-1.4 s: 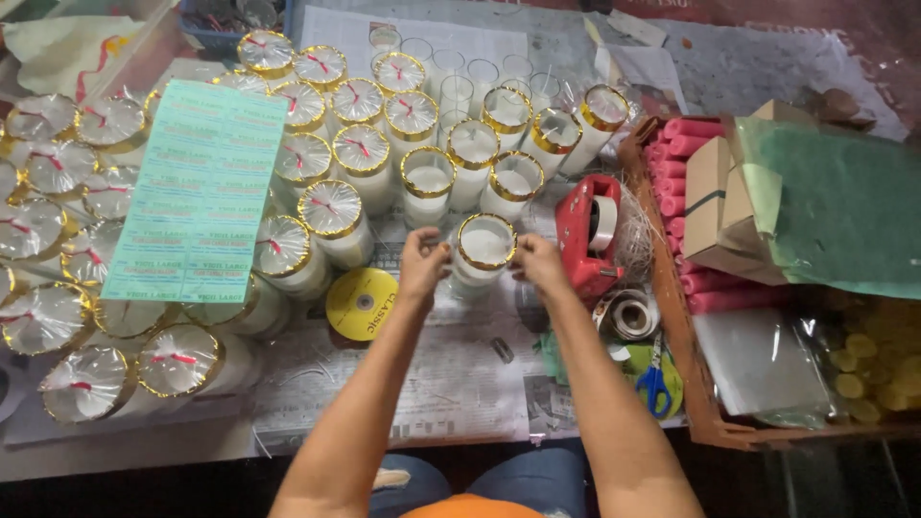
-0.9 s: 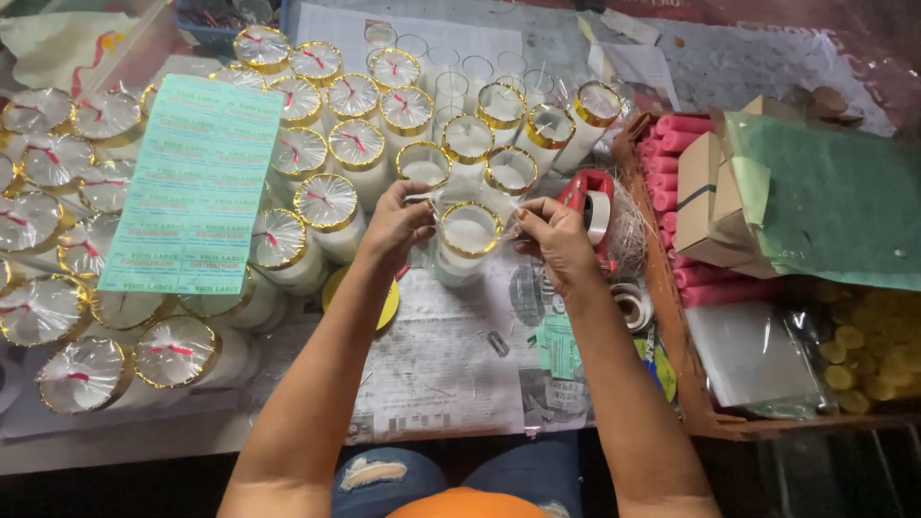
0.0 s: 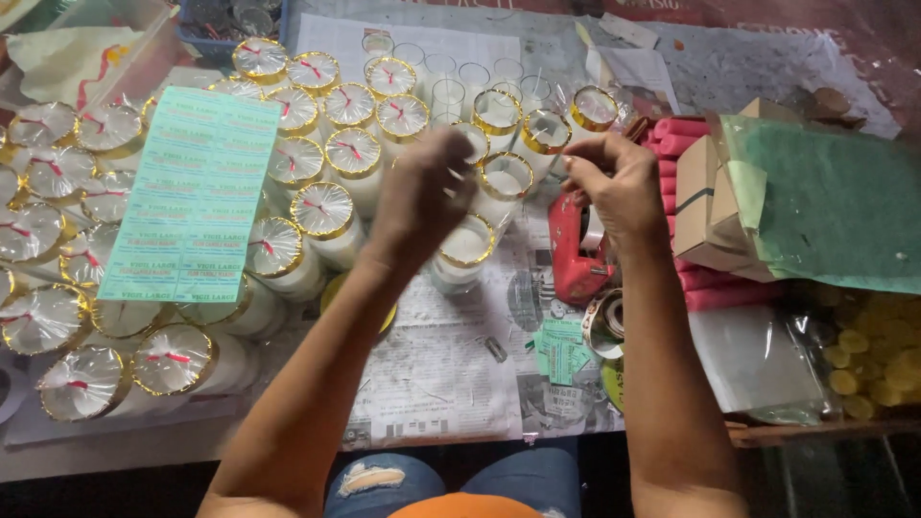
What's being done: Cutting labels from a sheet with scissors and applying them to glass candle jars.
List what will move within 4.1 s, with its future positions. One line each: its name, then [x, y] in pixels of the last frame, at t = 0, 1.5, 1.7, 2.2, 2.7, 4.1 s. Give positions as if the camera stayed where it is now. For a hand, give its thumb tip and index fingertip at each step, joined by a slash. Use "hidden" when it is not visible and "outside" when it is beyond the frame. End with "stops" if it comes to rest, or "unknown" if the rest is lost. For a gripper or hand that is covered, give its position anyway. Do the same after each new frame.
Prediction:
gold-rimmed glass candle jar: [462, 255] [462, 281] [465, 296] [469, 300] [469, 297] [460, 298]
clear plastic wrapper: [486, 213] [458, 281] [457, 296] stops
left hand: [469, 177]/[464, 157] [373, 230]/[391, 245] [366, 260]/[378, 275] [379, 318]/[378, 315] [384, 336]/[381, 310] [362, 286]/[340, 271]
right hand: [568, 167]/[565, 154] [551, 287]/[542, 292] [555, 292]/[548, 295] [539, 303]/[541, 302] [545, 283]/[541, 283] [546, 290]/[545, 290]

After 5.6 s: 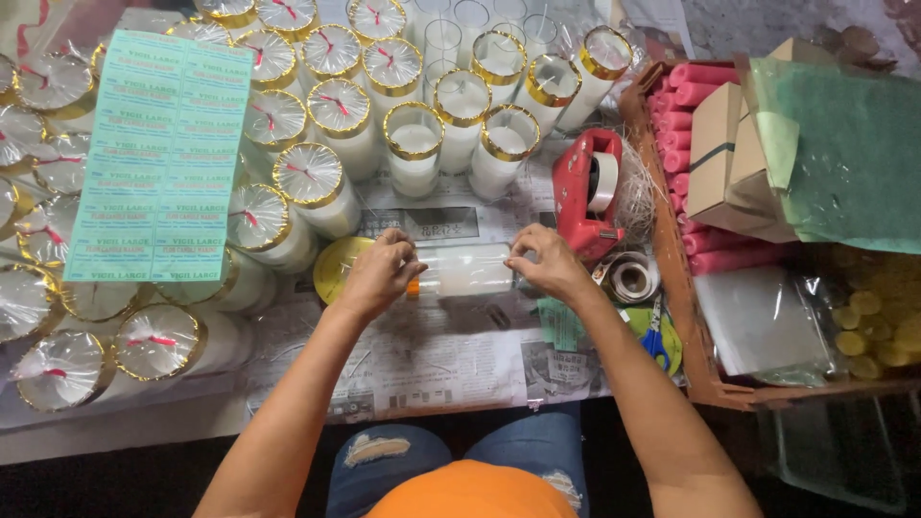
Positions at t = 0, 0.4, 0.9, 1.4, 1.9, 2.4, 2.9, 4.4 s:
gold-rimmed glass candle jar: [462, 270] [463, 268] [463, 266] [466, 244] stops
clear plastic wrapper: [462, 270] [463, 268] [473, 266] [474, 244] stops
left hand: [423, 268]/[411, 267] [422, 255]/[411, 255] [431, 291]/[440, 251] [424, 252]/[440, 229] [432, 264]/[440, 224] [425, 250]/[442, 225] [426, 248]/[443, 228] [425, 256]/[433, 226]
right hand: [510, 264]/[515, 262] [516, 255]/[519, 258] [568, 261]/[564, 258] [613, 230]/[611, 228] [609, 255]/[608, 255] [532, 243]/[532, 234] [499, 225]/[506, 213] [566, 264]/[565, 267]

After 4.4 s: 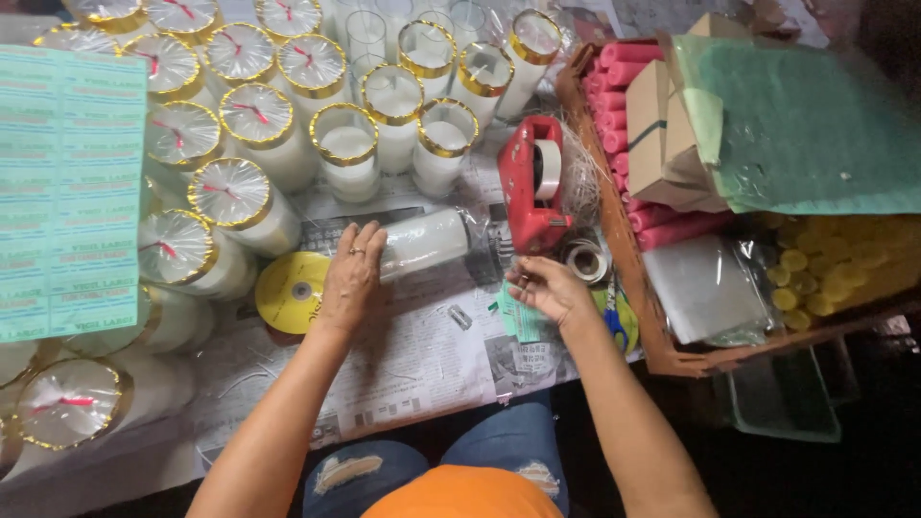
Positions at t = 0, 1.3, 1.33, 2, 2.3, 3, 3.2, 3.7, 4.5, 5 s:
gold-rimmed glass candle jar: [416, 243] [408, 245] [414, 245] [440, 223] [412, 233] [408, 244] [407, 247] [413, 235] stops
clear plastic wrapper: [423, 243] [408, 245] [414, 245] [440, 223] [412, 233] [407, 238] [406, 241] [412, 230] stops
left hand: [376, 264]/[379, 232] [408, 254]/[377, 234] [416, 241]/[384, 230] [433, 255]/[420, 197] [413, 267]/[382, 207] [401, 189]/[417, 185] [416, 231]/[422, 200] [419, 224]/[418, 207] stops
right hand: [519, 257]/[518, 259] [422, 248]/[423, 247] [422, 261]/[426, 259] [423, 256]/[460, 220] [403, 270]/[435, 210] [407, 235]/[414, 228] [422, 223]/[420, 220] [529, 189]/[527, 182] [558, 245]/[559, 246] [427, 230]/[436, 220]

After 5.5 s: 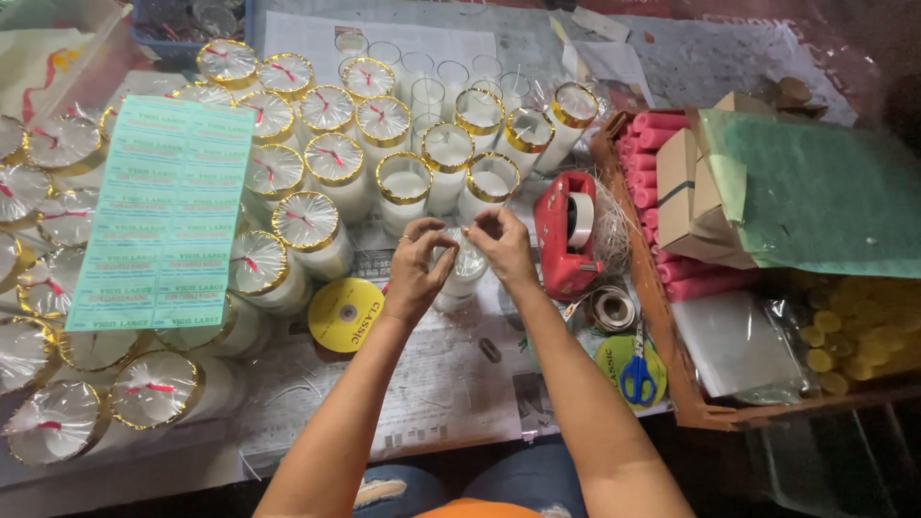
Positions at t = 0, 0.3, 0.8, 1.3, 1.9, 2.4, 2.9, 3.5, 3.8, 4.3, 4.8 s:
gold-rimmed glass candle jar: [459, 270] [460, 267] [463, 269] [465, 270] [455, 272] [484, 300] [470, 252] [469, 263] [470, 269] [464, 260] [464, 260]
clear plastic wrapper: [459, 266] [461, 263] [464, 265] [465, 266] [455, 269] [484, 300] [470, 253] [470, 257] [471, 261] [466, 251] [466, 251]
left hand: [456, 251]/[453, 247] [456, 251]/[453, 249] [456, 249]/[453, 247] [454, 249]/[454, 243] [435, 252]/[432, 227] [448, 272]/[485, 290] [497, 295]/[456, 233] [475, 247]/[460, 220] [479, 220]/[478, 210] [475, 234]/[444, 190] [424, 328]/[421, 312]
right hand: [465, 233]/[475, 222] [595, 242]/[593, 244] [598, 263]/[598, 266] [518, 277]/[519, 270] [444, 247]/[447, 215] [497, 260]/[487, 254] [455, 266]/[481, 205] [532, 234]/[542, 193] [445, 255]/[457, 218] [481, 258]/[490, 207] [612, 247]/[611, 239]

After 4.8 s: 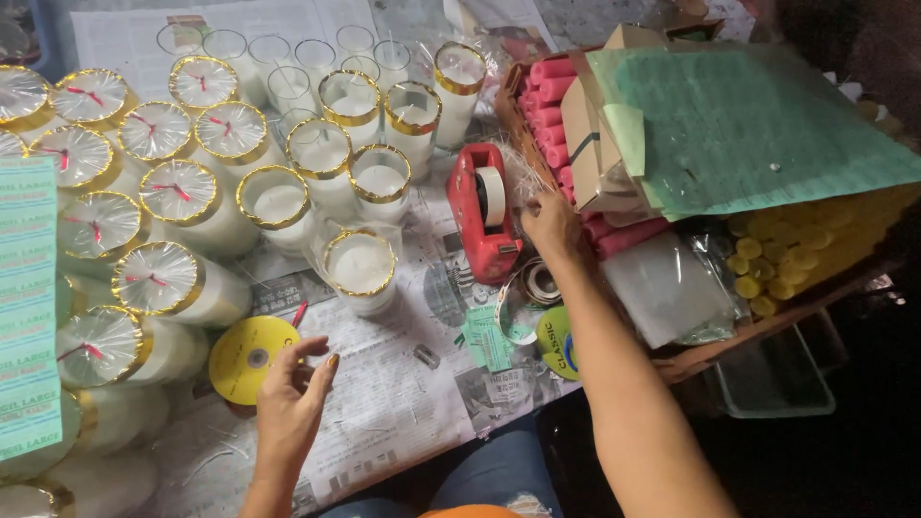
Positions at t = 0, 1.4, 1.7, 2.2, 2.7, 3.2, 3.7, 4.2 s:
thin clear tie string: hidden hidden [540, 329] [454, 356] [400, 333] [414, 260] [445, 224] [372, 240]
left hand: [332, 360]/[327, 343] [464, 392]/[466, 383] [517, 355]/[525, 364] [404, 311]/[407, 308] [396, 314]/[399, 313] [359, 275]/[321, 239] [357, 260]/[316, 180] [381, 250]/[372, 243]
right hand: [530, 211]/[528, 203] [613, 311]/[609, 322] [567, 320]/[556, 317] [505, 388]/[495, 390] [417, 373]/[404, 369] [432, 279]/[429, 256] [407, 289]/[409, 239] [365, 277]/[353, 254]

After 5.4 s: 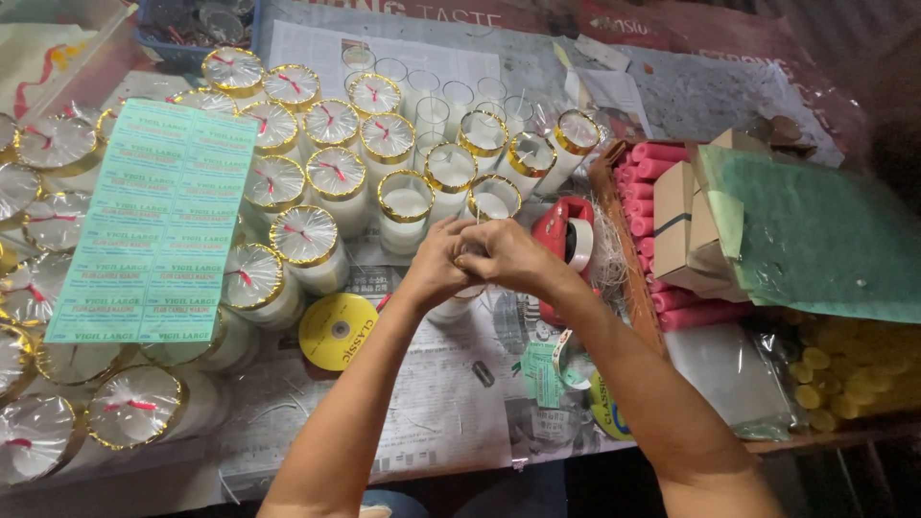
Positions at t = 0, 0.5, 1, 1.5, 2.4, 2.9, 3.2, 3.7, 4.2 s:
gold-rimmed glass candle jar: [453, 296] [461, 289] [461, 290] [461, 289] [467, 287] [488, 297] [593, 313] [493, 255] [662, 329]
clear plastic wrapper: [455, 291] [466, 281] [465, 283] [472, 280] [474, 278] [505, 288] [592, 299] [501, 239] [653, 295]
thin clear tie string: [476, 216] [496, 234] [476, 249] [491, 263] [487, 259] hidden hidden hidden hidden
left hand: [493, 277]/[483, 250] [471, 267]/[472, 270] [480, 266]/[471, 276] [474, 263]/[469, 274] [472, 254]/[470, 265] [501, 268]/[498, 274] [581, 274]/[577, 288] [518, 210]/[517, 219] [663, 217]/[659, 195]
right hand: [461, 262]/[463, 260] [481, 264]/[475, 263] [477, 234]/[495, 272] [504, 258]/[498, 258] [495, 266]/[493, 267] [476, 323]/[472, 323] [474, 298]/[472, 287] [533, 239]/[532, 241] [523, 247]/[522, 240]

